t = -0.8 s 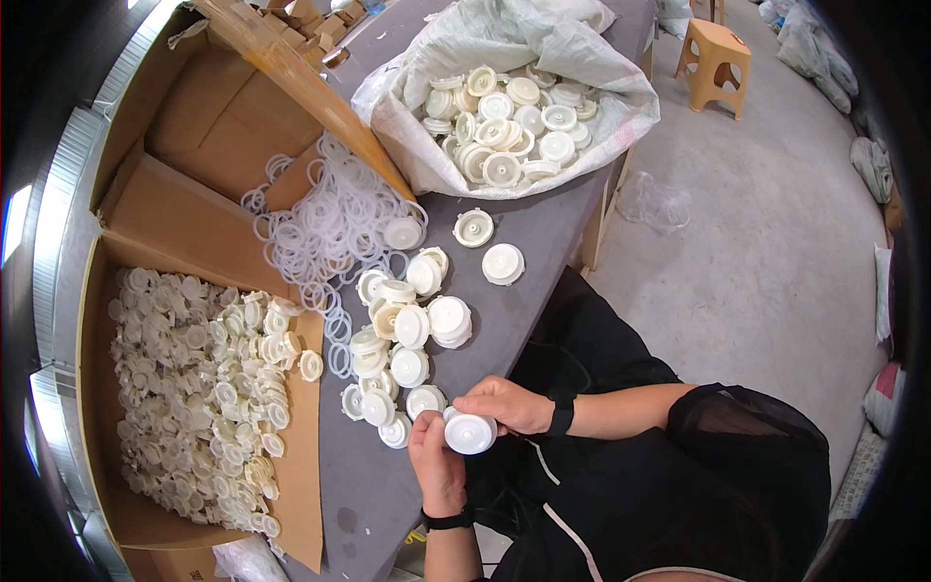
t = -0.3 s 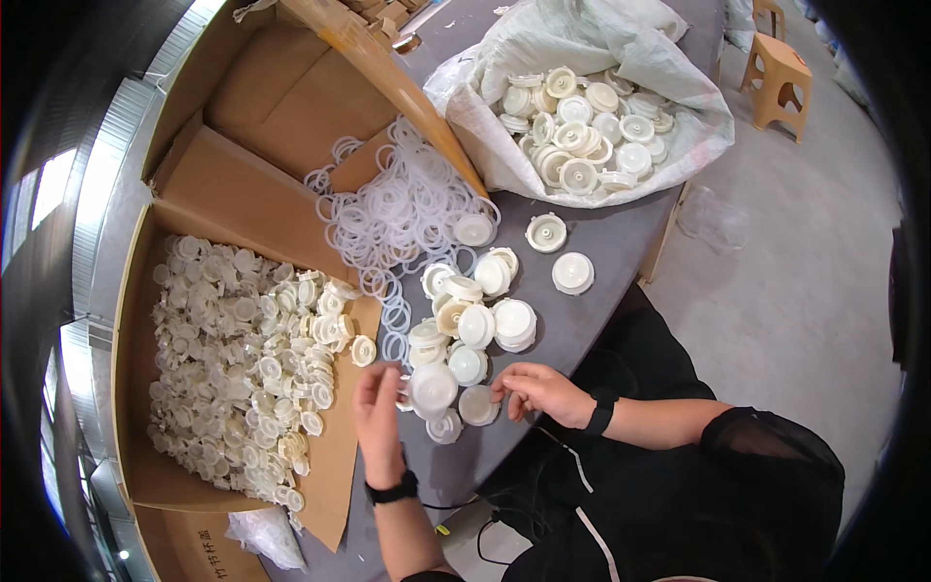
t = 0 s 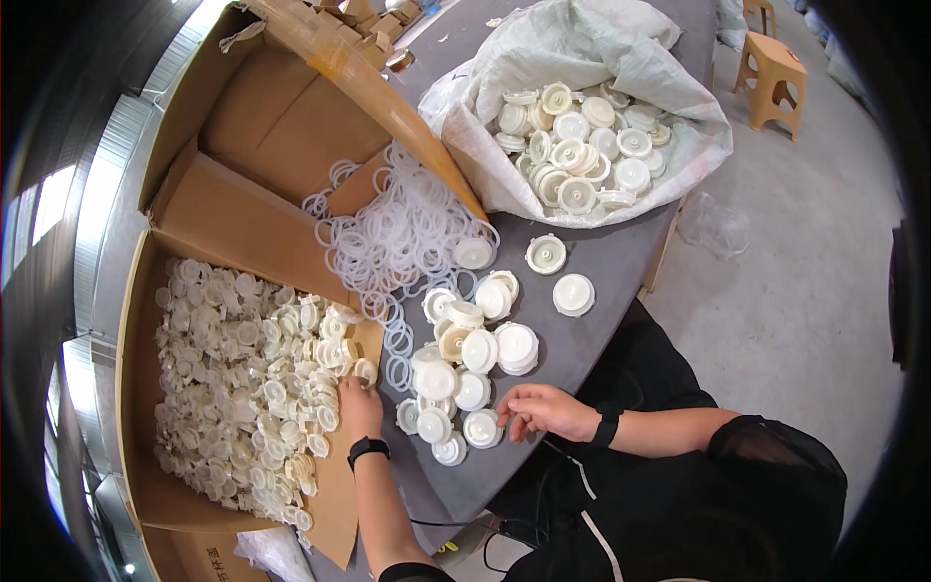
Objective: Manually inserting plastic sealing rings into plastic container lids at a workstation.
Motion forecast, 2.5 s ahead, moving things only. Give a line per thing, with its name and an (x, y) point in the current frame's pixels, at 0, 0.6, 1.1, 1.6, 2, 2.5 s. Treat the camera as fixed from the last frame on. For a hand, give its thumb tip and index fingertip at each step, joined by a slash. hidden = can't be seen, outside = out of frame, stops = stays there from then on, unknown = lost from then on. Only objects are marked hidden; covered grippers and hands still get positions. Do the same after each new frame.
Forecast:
cream plastic lid: (362, 372) (483, 395) (498, 406) (500, 405) (494, 424) (498, 438)
translucent sealing ring: (397, 371) (397, 371) (395, 374) (385, 390) (494, 435) (497, 439)
left hand: (367, 387)/(358, 380) (465, 397)/(477, 399) (390, 372)/(385, 365) (382, 412)/(383, 408) (474, 445)/(471, 444) (470, 449)/(469, 449)
right hand: (511, 405)/(503, 416) (521, 403)/(507, 394) (518, 403)/(514, 405) (518, 401)/(514, 409) (517, 425)/(507, 428) (514, 447)/(504, 441)

